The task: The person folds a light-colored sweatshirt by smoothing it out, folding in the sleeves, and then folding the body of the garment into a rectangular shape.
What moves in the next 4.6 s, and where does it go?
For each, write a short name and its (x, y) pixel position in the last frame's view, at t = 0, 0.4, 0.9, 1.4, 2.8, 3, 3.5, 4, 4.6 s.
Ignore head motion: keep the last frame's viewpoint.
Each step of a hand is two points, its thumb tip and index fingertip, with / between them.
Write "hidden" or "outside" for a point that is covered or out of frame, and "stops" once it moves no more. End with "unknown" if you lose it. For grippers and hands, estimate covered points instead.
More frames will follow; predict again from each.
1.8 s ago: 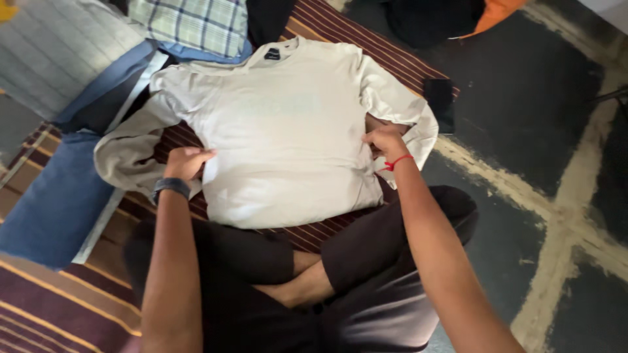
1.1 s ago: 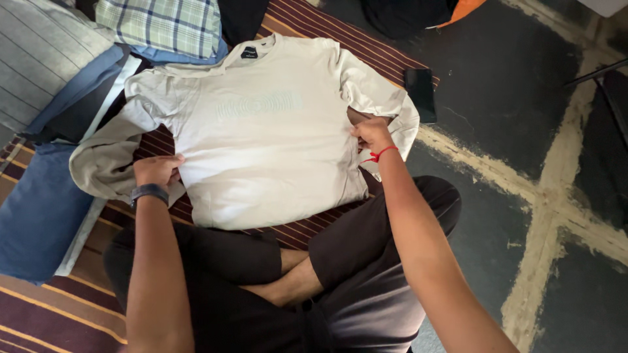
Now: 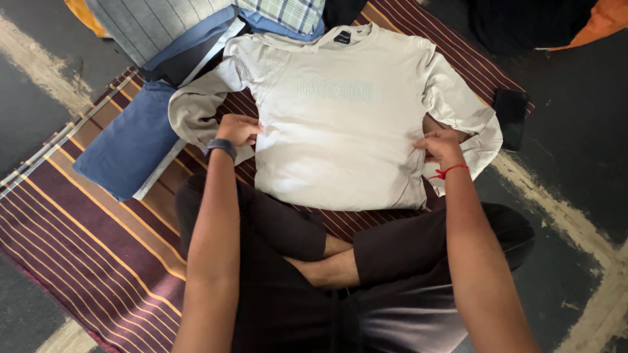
light-colored sweatshirt: (339, 120) (338, 119) (343, 126) (342, 112) (334, 120) (336, 123) (334, 119) (338, 117) (333, 104)
left hand: (263, 127)/(261, 126) (259, 131)/(251, 131) (325, 138)/(316, 106) (332, 117)/(319, 85) (286, 186)/(269, 118) (282, 190)/(266, 127) (265, 131)/(250, 141) (261, 84)/(245, 65) (279, 135)/(277, 132)
right hand: (416, 142)/(422, 138) (421, 144)/(427, 140) (358, 144)/(376, 112) (365, 108)/(391, 81) (378, 197)/(394, 135) (388, 201)/(400, 145) (409, 135)/(413, 141) (427, 107)/(435, 97) (405, 138)/(404, 133)

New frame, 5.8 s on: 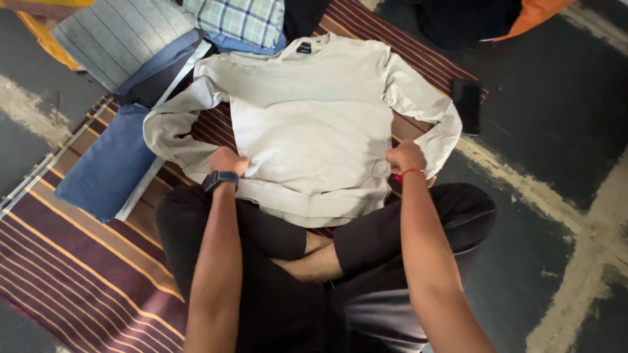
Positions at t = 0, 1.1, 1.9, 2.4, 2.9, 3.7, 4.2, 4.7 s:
left hand: (243, 161)/(239, 165) (248, 96)/(240, 87) (288, 128)/(276, 102) (285, 145)/(257, 108) (273, 190)/(252, 135) (295, 132)/(284, 108) (286, 125)/(269, 102) (294, 131)/(286, 107)
right hand: (393, 154)/(393, 157) (389, 95)/(397, 88) (328, 128)/(343, 103) (339, 150)/(361, 112) (354, 197)/(365, 137) (342, 130)/(362, 107) (342, 122)/(367, 102) (305, 129)/(312, 104)

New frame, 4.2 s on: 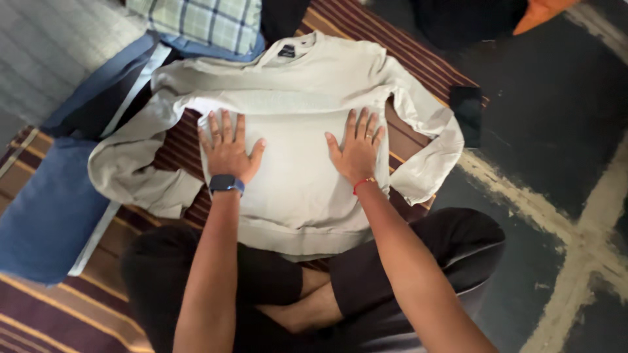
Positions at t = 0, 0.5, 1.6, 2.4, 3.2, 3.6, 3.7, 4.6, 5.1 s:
light-colored sweatshirt: (292, 142) (292, 139) (288, 134) (291, 136) (288, 140) (289, 136) (293, 131) (290, 114) (289, 118)
left hand: (262, 142)/(239, 115) (272, 148)/(261, 119) (224, 144)/(218, 128) (265, 146)/(248, 114) (218, 145)/(185, 133) (204, 126)/(195, 130) (198, 108)/(185, 112) (208, 160)/(203, 167) (211, 168)/(214, 172)
right hand: (328, 135)/(356, 111) (285, 146)/(292, 116) (228, 200)/(238, 180) (325, 126)/(358, 101) (367, 130)/(378, 119) (384, 118)/(388, 120) (392, 106)/(396, 106) (375, 172)/(386, 162) (361, 188)/(376, 172)

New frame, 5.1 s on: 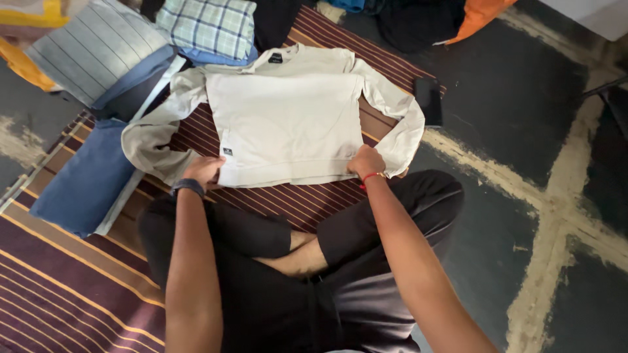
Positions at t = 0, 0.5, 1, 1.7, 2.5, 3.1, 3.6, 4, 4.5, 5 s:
left hand: (223, 158)/(226, 163) (218, 158)/(221, 164) (221, 165)/(225, 164) (219, 169)/(204, 159) (295, 149)/(287, 121) (277, 138)/(258, 116) (273, 147)/(254, 124) (289, 144)/(282, 119) (266, 137)/(256, 115) (266, 137)/(251, 116)
right hand: (347, 170)/(359, 158) (351, 165)/(361, 158) (353, 166)/(359, 162) (357, 153)/(362, 146) (291, 151)/(290, 133) (292, 147)/(304, 117) (315, 154)/(335, 123) (290, 141)/(289, 118) (270, 148)/(268, 124) (293, 131)/(306, 109)

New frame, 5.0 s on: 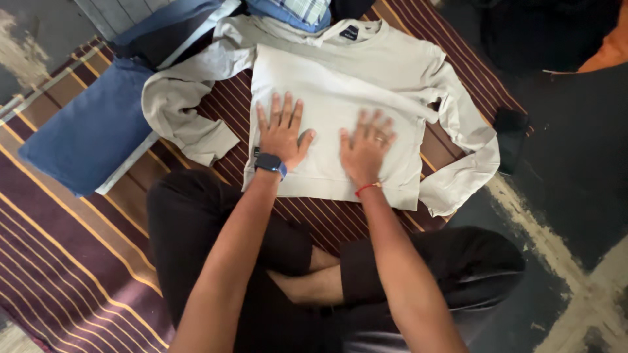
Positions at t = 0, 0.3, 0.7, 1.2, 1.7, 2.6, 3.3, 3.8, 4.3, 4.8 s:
light-colored sweatshirt: (339, 113) (333, 120) (334, 123) (343, 118) (342, 123) (345, 119) (339, 122) (337, 119) (340, 122) (341, 127)
left hand: (311, 131)/(299, 100) (309, 130)/(304, 102) (312, 132)/(307, 104) (312, 139)/(305, 110) (312, 126)/(305, 93) (307, 127)/(301, 96) (314, 148)/(291, 110) (350, 175)/(345, 137) (318, 197)/(315, 138) (279, 219)/(295, 144)
right hand: (344, 130)/(366, 108) (315, 128)/(318, 102) (288, 159)/(289, 147) (292, 178)/(304, 152) (353, 130)/(376, 107) (318, 142)/(329, 114) (361, 157)/(390, 132) (356, 192)/(388, 140) (362, 211)/(387, 143) (364, 217)/(389, 147)

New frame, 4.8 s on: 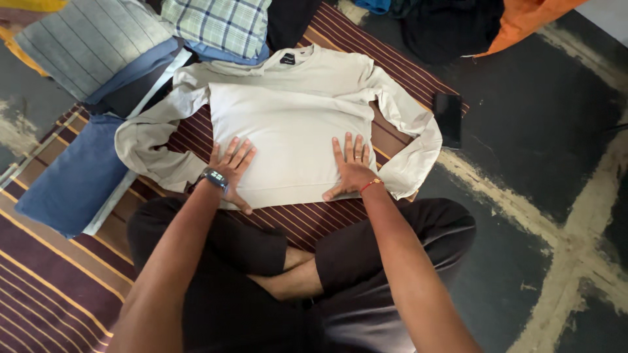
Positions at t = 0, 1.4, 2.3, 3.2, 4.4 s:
left hand: (250, 215)/(254, 149) (273, 143)/(258, 119) (257, 146)/(252, 122) (270, 132)/(256, 104) (249, 216)/(230, 148)
right hand: (327, 202)/(337, 139) (330, 129)/(354, 109) (240, 181)/(253, 147) (335, 126)/(357, 108) (341, 195)/(360, 146)

